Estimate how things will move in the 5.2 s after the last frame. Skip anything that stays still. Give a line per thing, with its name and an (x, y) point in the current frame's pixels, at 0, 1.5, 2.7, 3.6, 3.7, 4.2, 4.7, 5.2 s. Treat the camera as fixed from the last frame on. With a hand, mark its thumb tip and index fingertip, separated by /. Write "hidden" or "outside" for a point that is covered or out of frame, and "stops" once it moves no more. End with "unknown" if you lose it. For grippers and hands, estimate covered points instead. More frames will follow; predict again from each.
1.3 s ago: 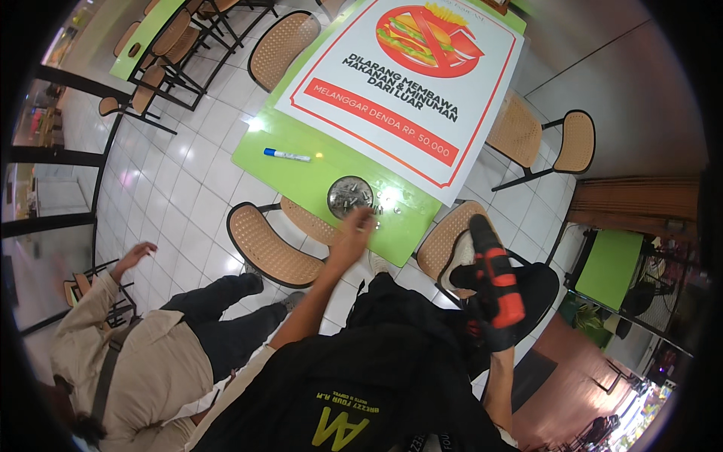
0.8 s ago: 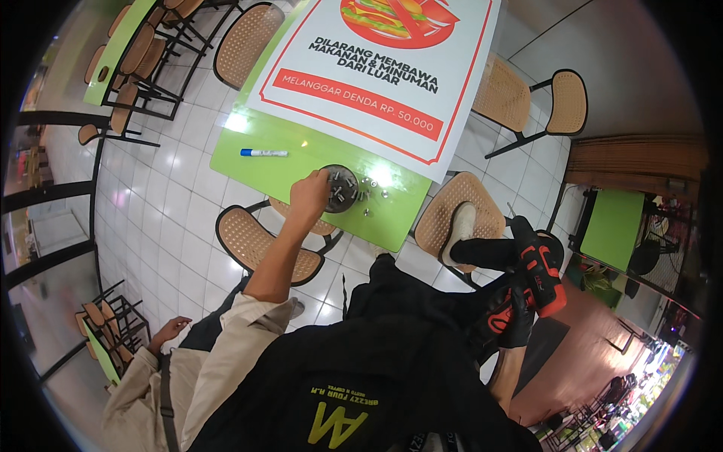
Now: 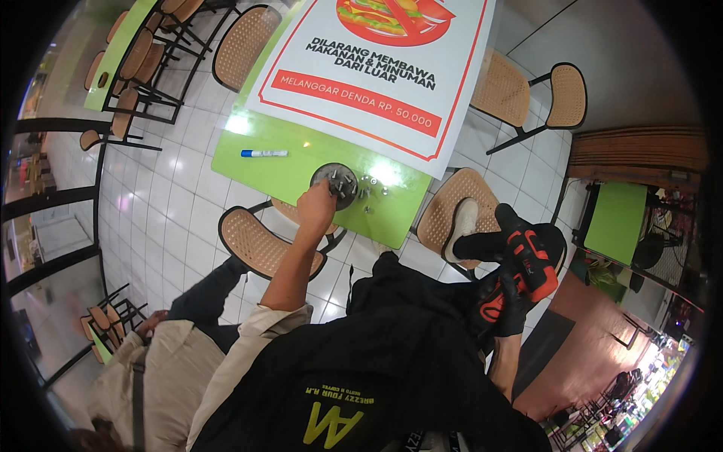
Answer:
red and black cordless drill: (524, 260) (638, 206) hidden hidden hidden hidden hidden hidden
left hand: (332, 196)/(326, 191) (534, 106)/(534, 108) unknown
right hand: (508, 274)/(522, 257) (624, 215)/(625, 201) unknown

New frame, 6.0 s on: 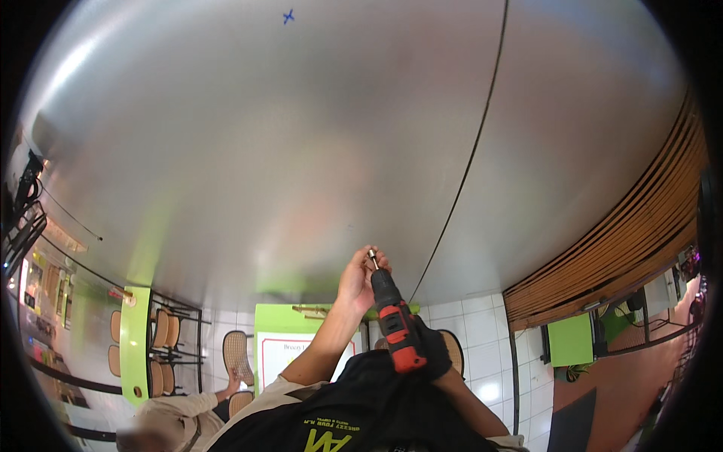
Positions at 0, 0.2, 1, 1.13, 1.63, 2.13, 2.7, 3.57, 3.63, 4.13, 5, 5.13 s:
red and black cordless drill: (395, 323) (376, 331) (382, 353) (389, 353) (397, 359) (402, 359) (372, 334) (361, 312) stops
small metal standoff with screw: (372, 253) (360, 262) (375, 279) (385, 277) (387, 284) (393, 289) (361, 265) (352, 242) stops
left hand: (369, 245)/(374, 248) (358, 255)/(363, 260) (375, 270)/(381, 275) (385, 267)/(390, 273) (386, 273)/(393, 280) (392, 278)/(398, 286) (360, 258)/(368, 263) (352, 237)/(357, 240) stops
right hand: (399, 345)/(402, 324) (379, 350)/(383, 328) (386, 386)/(391, 350) (397, 383)/(406, 342) (393, 364)/(408, 338) (400, 359)/(404, 343) (369, 353)/(374, 337) (360, 325)/(367, 310) (360, 326)/(367, 309) stops

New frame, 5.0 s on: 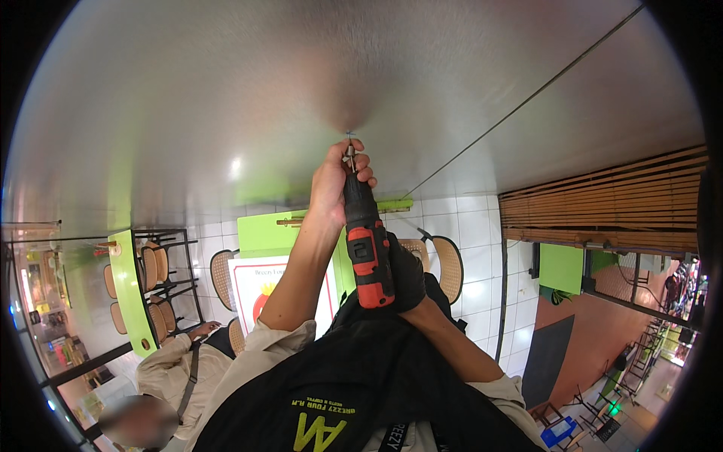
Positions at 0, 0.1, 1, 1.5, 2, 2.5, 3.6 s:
left hand: (351, 142)/(359, 147) (350, 142)/(358, 147) (349, 143)/(356, 151) (346, 142)/(360, 151) (342, 143)/(360, 151) (337, 142)/(360, 150) (334, 141)/(355, 153)

